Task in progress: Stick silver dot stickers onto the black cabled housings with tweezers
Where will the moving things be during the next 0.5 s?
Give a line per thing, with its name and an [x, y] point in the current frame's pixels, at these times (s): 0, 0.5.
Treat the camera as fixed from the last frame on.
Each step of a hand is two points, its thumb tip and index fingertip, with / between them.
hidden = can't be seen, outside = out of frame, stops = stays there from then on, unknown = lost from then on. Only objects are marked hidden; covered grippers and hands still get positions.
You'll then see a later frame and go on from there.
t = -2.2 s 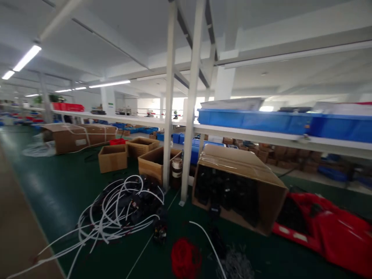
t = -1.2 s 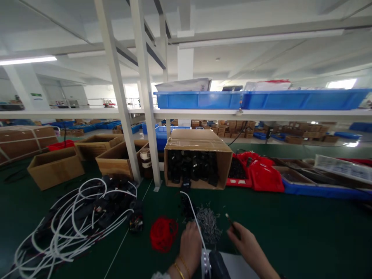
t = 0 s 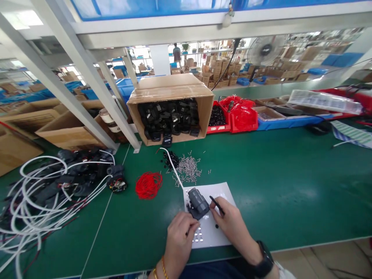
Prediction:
left hand: [196, 222]/[197, 228] [185, 202]/[180, 197]

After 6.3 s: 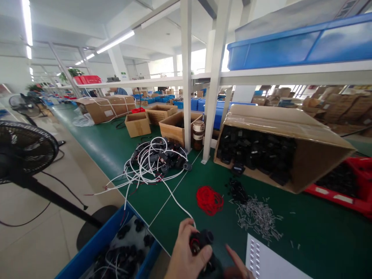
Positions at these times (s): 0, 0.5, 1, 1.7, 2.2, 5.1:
black housing with white cable: [201, 248] [236, 271] [241, 278] [246, 270] outside hidden
left hand: [210, 249]/[202, 242] outside/[233, 248] outside/[242, 253] outside/[254, 258] outside/[255, 268] unknown

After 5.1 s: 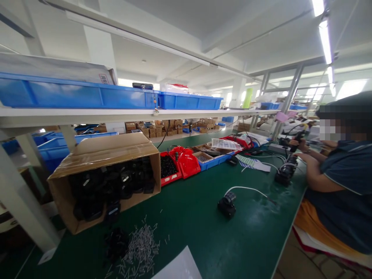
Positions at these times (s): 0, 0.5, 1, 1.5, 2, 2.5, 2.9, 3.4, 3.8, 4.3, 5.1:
black tweezers: hidden hidden outside outside outside outside [88, 266] [151, 263] [175, 259] [163, 267] outside
thin red rubber gasket ring: hidden hidden hidden hidden hidden hidden outside outside outside [146, 273] outside

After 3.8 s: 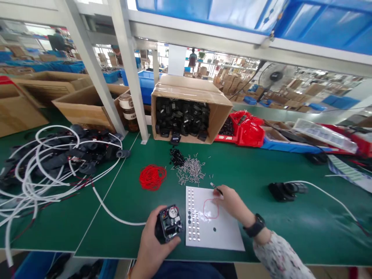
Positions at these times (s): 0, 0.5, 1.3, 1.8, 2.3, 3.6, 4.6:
black housing with white cable: [169, 223] [179, 209] [176, 213] [177, 213] [178, 211] [179, 206] [180, 208]
black tweezers: [217, 189] [223, 187] [191, 197] [184, 185] [175, 188] [197, 200] [197, 204]
thin red rubber gasket ring: [210, 208] [209, 183] [181, 203] [182, 209] [180, 208] stops
left hand: [174, 234]/[165, 208] [186, 224]/[176, 193] [188, 233]/[180, 200] [188, 231]/[176, 197] [187, 229]/[169, 195] [172, 201]/[177, 190] [177, 220]/[173, 191]
right hand: [217, 197]/[215, 196] [214, 189]/[217, 196] [187, 198]/[190, 203] [180, 195]/[182, 197] [176, 194]/[177, 199] [185, 206]/[183, 200] [186, 216]/[182, 200]

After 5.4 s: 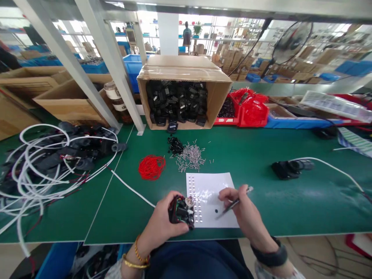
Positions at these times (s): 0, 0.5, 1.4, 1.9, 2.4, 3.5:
black housing with white cable: [182, 211] [189, 221] [179, 202] [181, 200] stops
black tweezers: [234, 204] [224, 200] [224, 201] [212, 200] [212, 198] [212, 196]
thin red rubber gasket ring: [183, 210] [191, 219] [180, 201] [183, 198] stops
left hand: [192, 226]/[186, 201] [196, 243]/[193, 198] [189, 220]/[177, 190] [191, 215]/[177, 187] [191, 215]/[176, 187] [190, 212]/[171, 184]
right hand: [237, 184]/[218, 198] [210, 194]/[210, 197] [211, 198]/[214, 198] [203, 198]/[204, 199] [199, 196]/[199, 198] [196, 196]/[197, 196]

